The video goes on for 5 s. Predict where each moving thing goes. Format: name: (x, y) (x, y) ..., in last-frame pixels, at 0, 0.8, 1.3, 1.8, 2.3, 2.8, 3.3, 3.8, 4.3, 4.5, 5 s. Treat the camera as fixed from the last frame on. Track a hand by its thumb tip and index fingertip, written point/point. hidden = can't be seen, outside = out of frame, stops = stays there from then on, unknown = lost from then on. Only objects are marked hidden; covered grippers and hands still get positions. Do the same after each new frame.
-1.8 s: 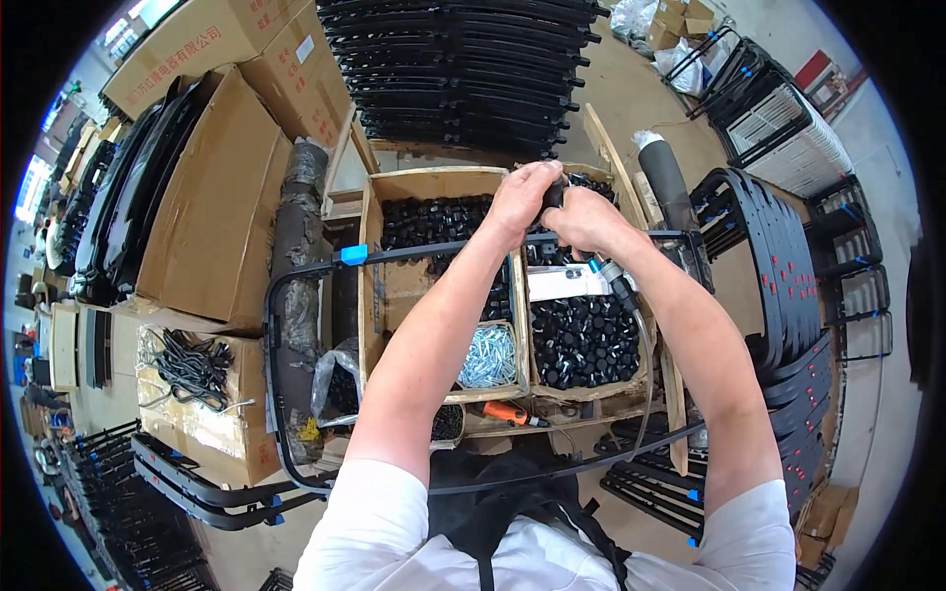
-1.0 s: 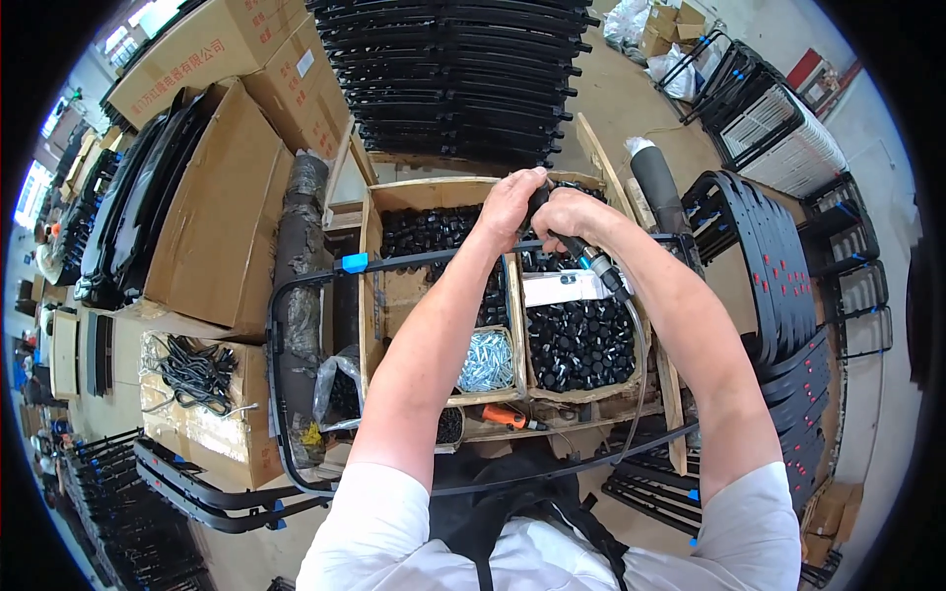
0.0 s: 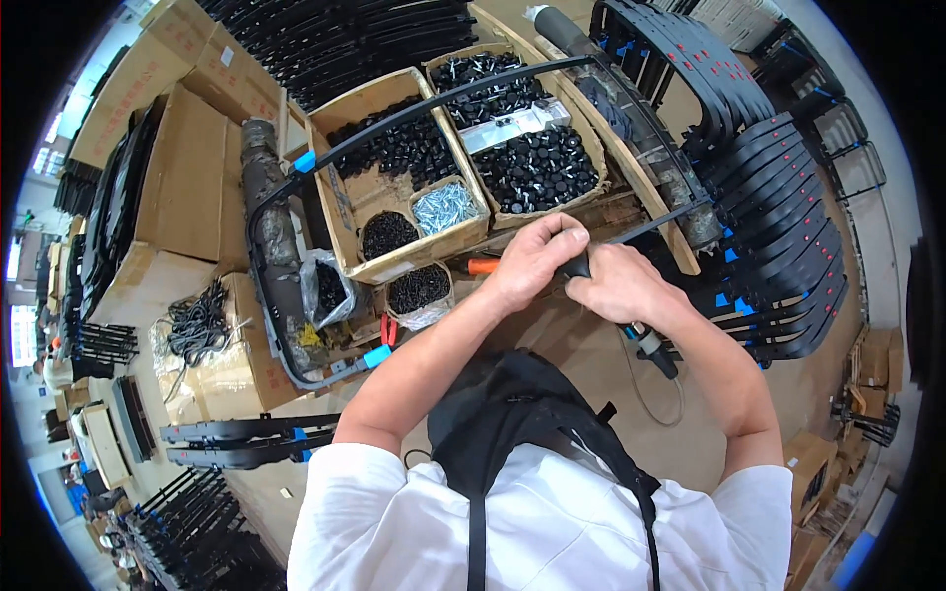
black pneumatic drill: (582, 269) (573, 272) (588, 254) (376, 247) (338, 228) (338, 224) (332, 220) (330, 220) (329, 225) (337, 226) (345, 215)
left hand: (582, 234)/(587, 238) (577, 240)/(580, 241) (592, 233)/(586, 233) (369, 224)/(383, 241) (330, 210)/(336, 231) (330, 203)/(331, 225) (331, 201)/(325, 222) (332, 201)/(323, 223) (333, 209)/(321, 226) (340, 210)/(327, 226) (350, 201)/(335, 218)
right hand: (581, 286)/(597, 289) (575, 294)/(583, 295) (586, 286)/(586, 258) (404, 272)/(388, 232) (358, 246)/(348, 213) (360, 244)/(351, 209) (349, 243)/(345, 200) (350, 242)/(345, 217) (352, 247)/(341, 221) (363, 247)/(353, 219) (371, 234)/(366, 205)

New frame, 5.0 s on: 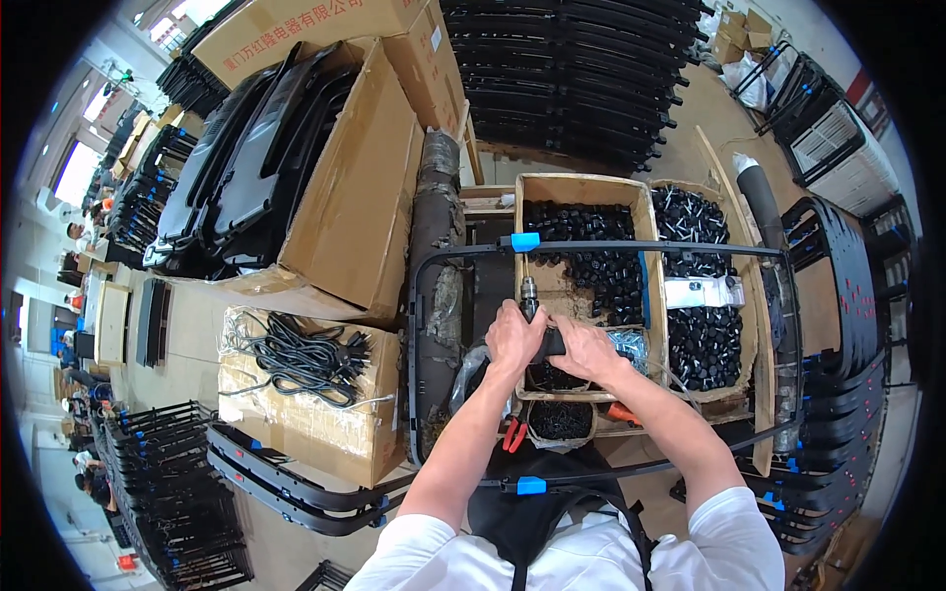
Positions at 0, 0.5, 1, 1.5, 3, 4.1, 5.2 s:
black pneumatic drill: (532, 321) (530, 315) (530, 310) (532, 310) (513, 523) (511, 506) (515, 519)
left hand: (543, 310)/(515, 314) (542, 305)/(514, 305) (542, 298)/(513, 300) (544, 300)/(515, 300) (520, 513)/(516, 513) (517, 495)/(508, 494) (523, 509)/(519, 508)
right hand: (553, 358)/(560, 325) (549, 354)/(553, 308) (549, 349)/(553, 302) (549, 351)/(551, 319) (531, 548)/(533, 518) (526, 536)/(535, 500) (534, 548)/(537, 526)

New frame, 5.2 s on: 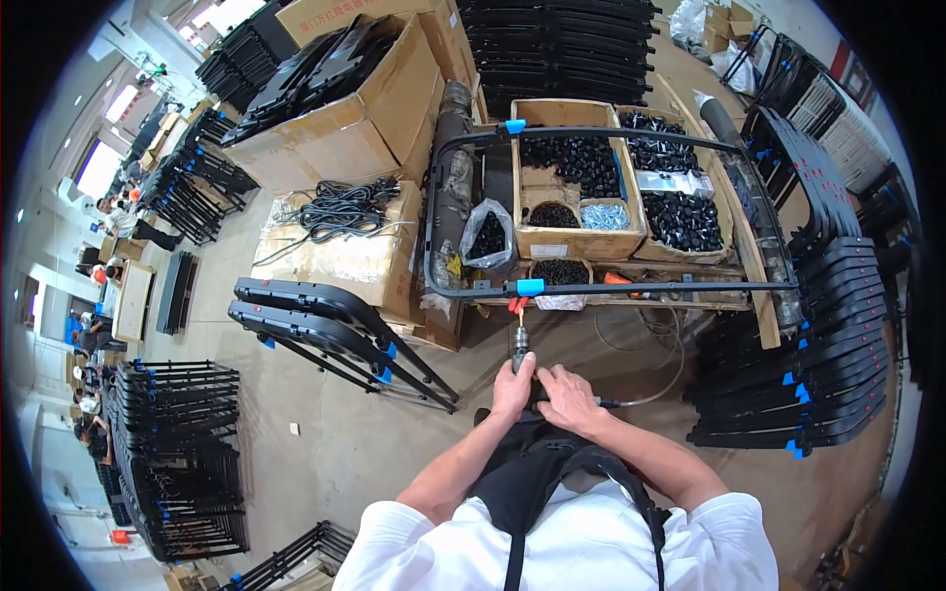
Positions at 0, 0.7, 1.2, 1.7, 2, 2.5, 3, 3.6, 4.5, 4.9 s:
black pneumatic drill: (523, 369) (533, 361) (533, 354) (532, 351) (532, 358) (531, 374) (682, 333) (714, 302) stops
black threaded knob: hidden hidden hidden hidden hidden hidden hidden (654, 226) (727, 143) (733, 152)
black threaded knob: hidden hidden hidden hidden hidden hidden hidden hidden (715, 247) (764, 278)
left hand: (530, 354)/(528, 368) (540, 347)/(534, 360) (541, 340)/(533, 354) (542, 337)/(535, 349) (542, 343)/(536, 355) (537, 364)/(535, 374) (656, 281)/(653, 281) (660, 233)/(649, 225) (733, 142)/(727, 140) (732, 147)/(731, 145)
right hand: (545, 404)/(545, 373) (554, 398)/(560, 357) (555, 391)/(563, 343) (555, 385)/(554, 361) (559, 390)/(555, 369) (553, 408)/(549, 381) (679, 356)/(694, 335) (711, 336)/(711, 325) (715, 253)/(710, 241) (762, 282)/(761, 274)

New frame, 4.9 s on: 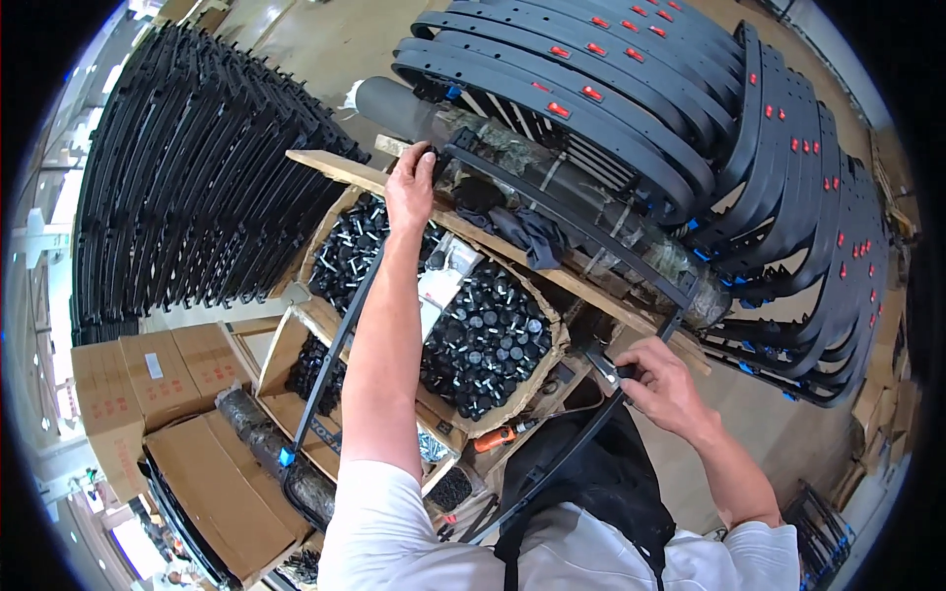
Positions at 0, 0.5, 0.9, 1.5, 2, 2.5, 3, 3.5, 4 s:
black threaded knob: (627, 371) (693, 327) (687, 323) (689, 309) (691, 306) (690, 307) (697, 312) (703, 317) hidden
left hand: (427, 156)/(423, 144) (425, 152)/(427, 138) (433, 151)/(434, 139) (435, 150)/(433, 137) (436, 151)/(434, 138) (434, 151)/(434, 138) (434, 151)/(433, 136) (443, 149)/(433, 134) (337, 176)/(309, 178)
right hand: (627, 386)/(620, 365) (692, 342)/(694, 319) (687, 336)/(687, 314) (679, 315)/(694, 306) (677, 311)/(698, 294) (677, 324)/(706, 307) (704, 330)/(706, 323) (697, 337)/(713, 324) (677, 309)/(698, 325)

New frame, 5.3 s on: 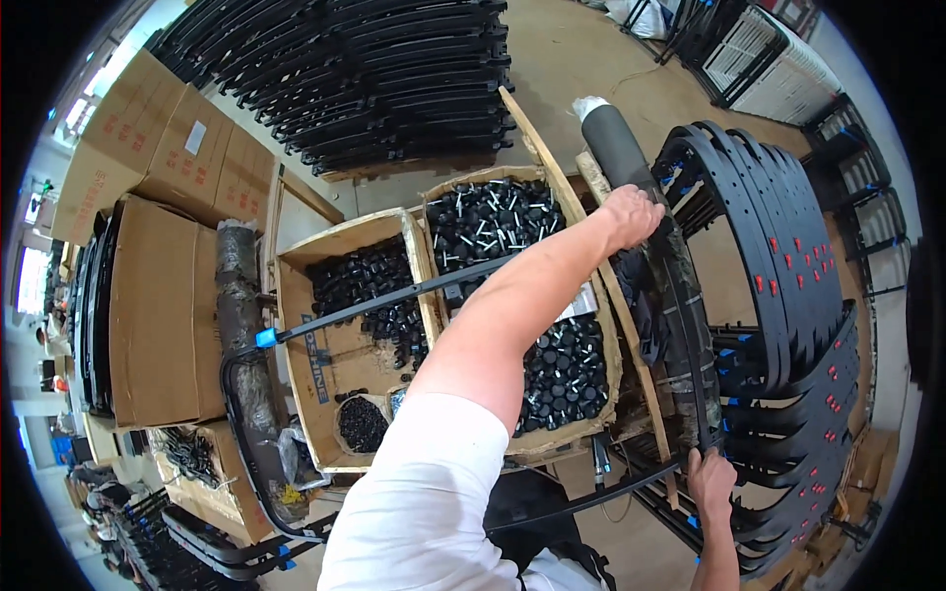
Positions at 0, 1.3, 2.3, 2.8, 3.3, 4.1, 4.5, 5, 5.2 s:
black threaded knob: hidden (412, 215) (402, 480) (482, 525) (496, 524) (517, 516) (525, 516) stops
black threaded knob: hidden (522, 283) (434, 267) (424, 249) (432, 257) (446, 257) (444, 257) (468, 253) (456, 250)
left hand: (660, 229)/(653, 218) (419, 223)/(419, 209) (404, 493)/(403, 469) (481, 537)/(481, 514) (502, 543)/(516, 530) (522, 534)/(525, 513) (523, 531)/(534, 521) stops
right hand: (700, 458)/(711, 470) (520, 288)/(528, 277) (423, 264)/(442, 253) (415, 253)/(436, 238) (434, 262)/(439, 253) (420, 254)/(458, 240) (466, 265)/(469, 246) (462, 247)/(468, 240) (464, 244)/(468, 238)

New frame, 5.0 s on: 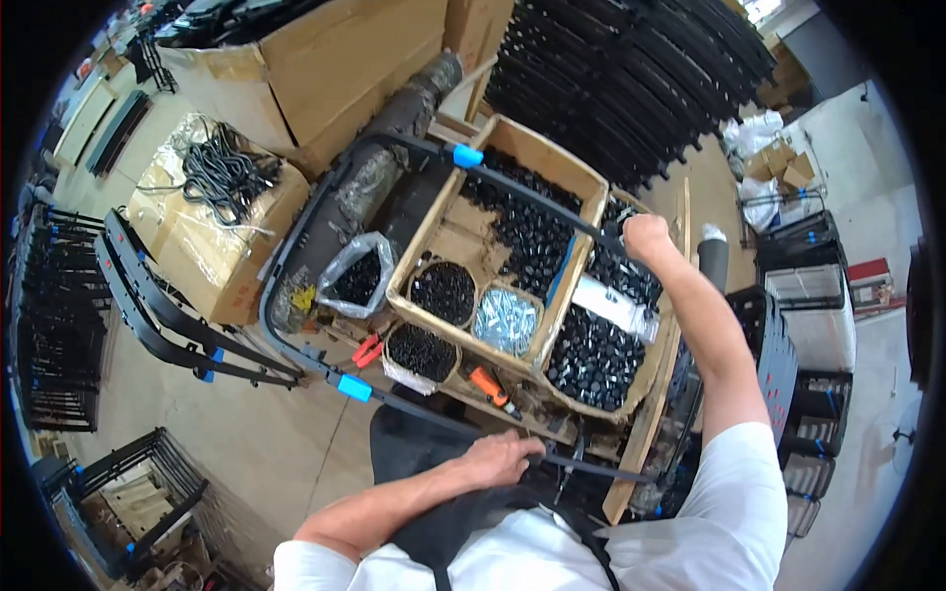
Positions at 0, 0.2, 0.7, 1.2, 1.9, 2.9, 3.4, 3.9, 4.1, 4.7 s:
bundled black power cord: hidden hidden hidden hidden (216, 170) (144, 113) (360, 351) (411, 366) (408, 364) (414, 370)
left hand: (527, 467)/(543, 453) (535, 464)/(545, 458) (534, 465)/(545, 438) (553, 463)/(549, 453) (233, 204)/(236, 205) (119, 90)/(128, 87) (364, 352)/(376, 353) (408, 378)/(398, 369) stops
right hand: (629, 234)/(629, 232) (629, 233)/(629, 232) (631, 234)/(632, 233) (611, 232)/(615, 222) (534, 419)/(540, 408) (563, 473)/(579, 461) (561, 462)/(564, 452) (536, 443)/(558, 442) (533, 440)/(554, 431) (546, 475)/(563, 472)

